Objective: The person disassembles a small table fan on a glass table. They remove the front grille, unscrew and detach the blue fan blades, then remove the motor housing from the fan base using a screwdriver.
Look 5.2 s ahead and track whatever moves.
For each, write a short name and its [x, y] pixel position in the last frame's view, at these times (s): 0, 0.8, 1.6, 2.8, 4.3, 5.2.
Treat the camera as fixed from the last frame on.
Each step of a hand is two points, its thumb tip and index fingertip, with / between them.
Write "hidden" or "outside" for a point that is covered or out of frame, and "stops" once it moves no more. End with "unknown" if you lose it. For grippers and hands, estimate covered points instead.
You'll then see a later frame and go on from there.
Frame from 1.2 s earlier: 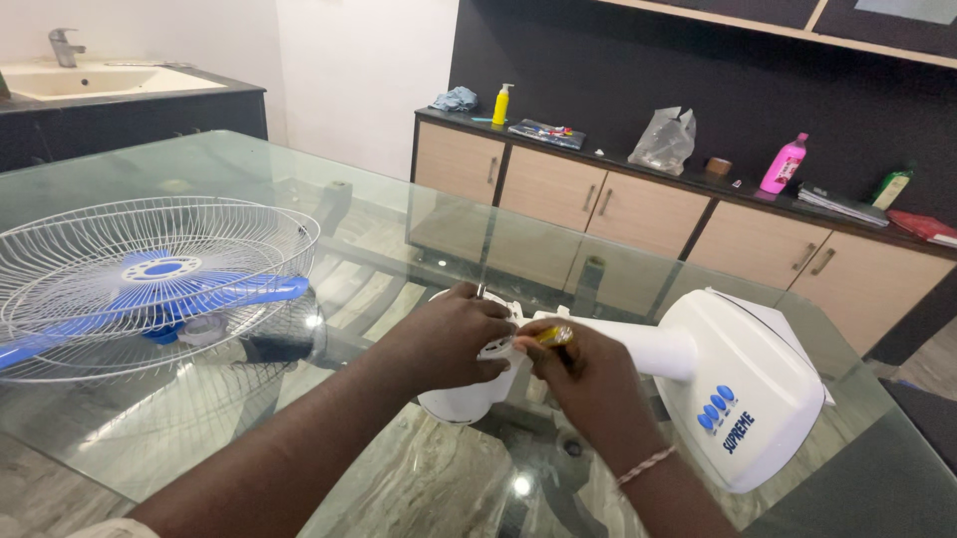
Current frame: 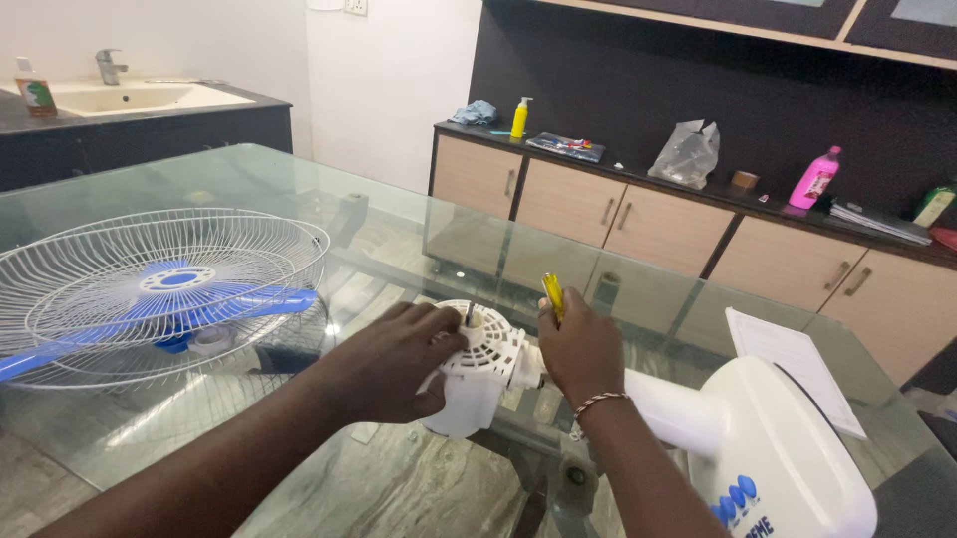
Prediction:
white table fan body: [658, 407] [670, 424] [659, 420] [662, 420] [636, 403] [624, 403]
yellow-handled screwdriver: [555, 296] [567, 309] [546, 322] [553, 322] [493, 404] [516, 421]
left hand: [437, 372]/[457, 336] [493, 264]/[462, 298] [523, 322]/[471, 339] [533, 334]/[483, 334] [481, 419]/[435, 329] [478, 412]/[424, 321]
right hand: [542, 302]/[560, 315] [547, 307]/[543, 319] [531, 326]/[530, 329] [541, 327]/[537, 329] [466, 403]/[476, 354] [468, 403]/[482, 373]

